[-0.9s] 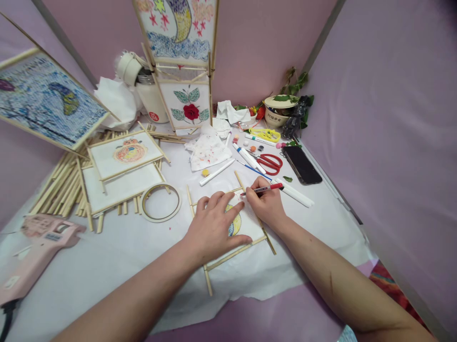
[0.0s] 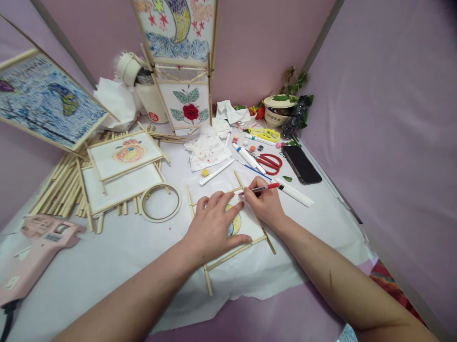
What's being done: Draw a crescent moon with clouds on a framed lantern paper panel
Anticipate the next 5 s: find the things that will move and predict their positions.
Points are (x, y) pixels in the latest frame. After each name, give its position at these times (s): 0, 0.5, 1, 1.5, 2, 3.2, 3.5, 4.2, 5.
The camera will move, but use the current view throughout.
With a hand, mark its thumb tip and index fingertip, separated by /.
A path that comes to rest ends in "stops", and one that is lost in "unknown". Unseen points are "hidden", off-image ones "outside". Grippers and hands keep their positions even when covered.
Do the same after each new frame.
red pen: (262, 189) (261, 189) (262, 189) (262, 189) (263, 188) (276, 218) stops
left hand: (251, 240)/(245, 204) (251, 240)/(246, 204) (251, 240)/(245, 204) (251, 239)/(246, 204) (251, 240)/(245, 205) (250, 240)/(244, 216) stops
right hand: (247, 190)/(253, 196) (246, 191)/(253, 196) (248, 191)/(254, 196) (247, 191)/(253, 197) (250, 190)/(256, 195) (258, 220)/(264, 224) stops

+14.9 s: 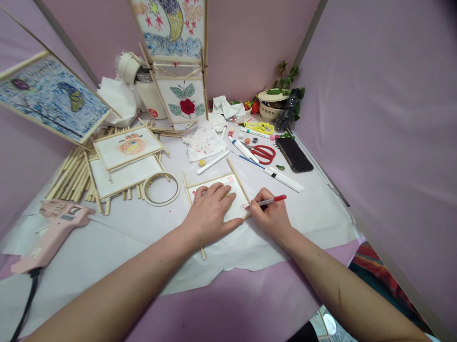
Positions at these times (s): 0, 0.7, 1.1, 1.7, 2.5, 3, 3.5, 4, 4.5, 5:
red pen: (266, 201) (267, 202) (268, 202) (267, 202) (269, 202) (268, 203) (268, 202) (275, 203) (274, 197) (260, 200)
left hand: (241, 219)/(238, 199) (241, 219)/(238, 198) (241, 219)/(237, 199) (241, 219)/(238, 199) (241, 219)/(238, 198) (241, 219)/(238, 199) (241, 220)/(237, 198) (241, 219)/(238, 199) (242, 219)/(238, 196) (204, 213)/(197, 200)
right hand: (252, 203)/(259, 209) (253, 203)/(259, 210) (253, 204)/(260, 210) (251, 205)/(259, 210) (253, 204)/(260, 211) (252, 206)/(259, 212) (253, 205)/(261, 211) (259, 203)/(265, 210) (261, 191)/(257, 186) (256, 194)/(248, 192)

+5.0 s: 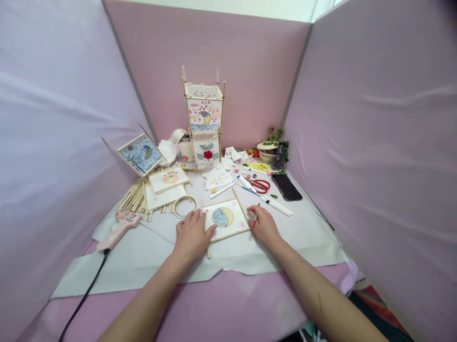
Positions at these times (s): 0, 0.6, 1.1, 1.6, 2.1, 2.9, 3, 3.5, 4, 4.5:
red pen: (255, 218) (252, 222) (266, 219) (269, 222) (259, 225) (261, 225) (263, 225) (268, 223) (257, 223) (257, 221)
framed panel with moon drawing: (224, 219) (224, 219) (225, 212) (223, 204) (225, 202) (212, 192) (210, 190) (214, 190) (219, 198) (219, 197)
left hand: (213, 223)/(210, 215) (204, 231)/(207, 227) (205, 228)/(202, 210) (202, 226)/(200, 212) (207, 226)/(206, 224) (201, 221)/(200, 216) (200, 220)/(200, 216) (202, 221)/(201, 216) stops
right hand: (252, 212)/(247, 212) (249, 220)/(244, 217) (254, 218)/(254, 212) (252, 221)/(255, 213) (248, 224)/(247, 219) (248, 221)/(249, 215) (249, 221)/(250, 216) (258, 215)/(254, 215) (245, 216)/(243, 213) (245, 217)/(244, 217)

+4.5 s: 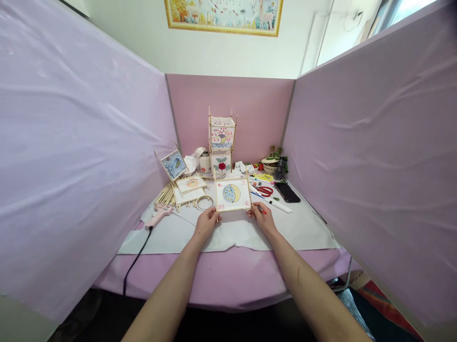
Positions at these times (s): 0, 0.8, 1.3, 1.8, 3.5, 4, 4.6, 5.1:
framed panel with moon drawing: (232, 194) (188, 199) (187, 202) (231, 204) (200, 180) stops
blank framed paper panel: (189, 195) (189, 195) (189, 195) (189, 195) (190, 196) (190, 191) (184, 166) (195, 145)
left hand: (220, 211)/(220, 209) (209, 207)/(214, 207) (211, 213)/(217, 213) (216, 209)/(218, 208) (182, 195)/(178, 193) (187, 188)/(183, 186) (182, 158)/(178, 152) (188, 142)/(187, 146)

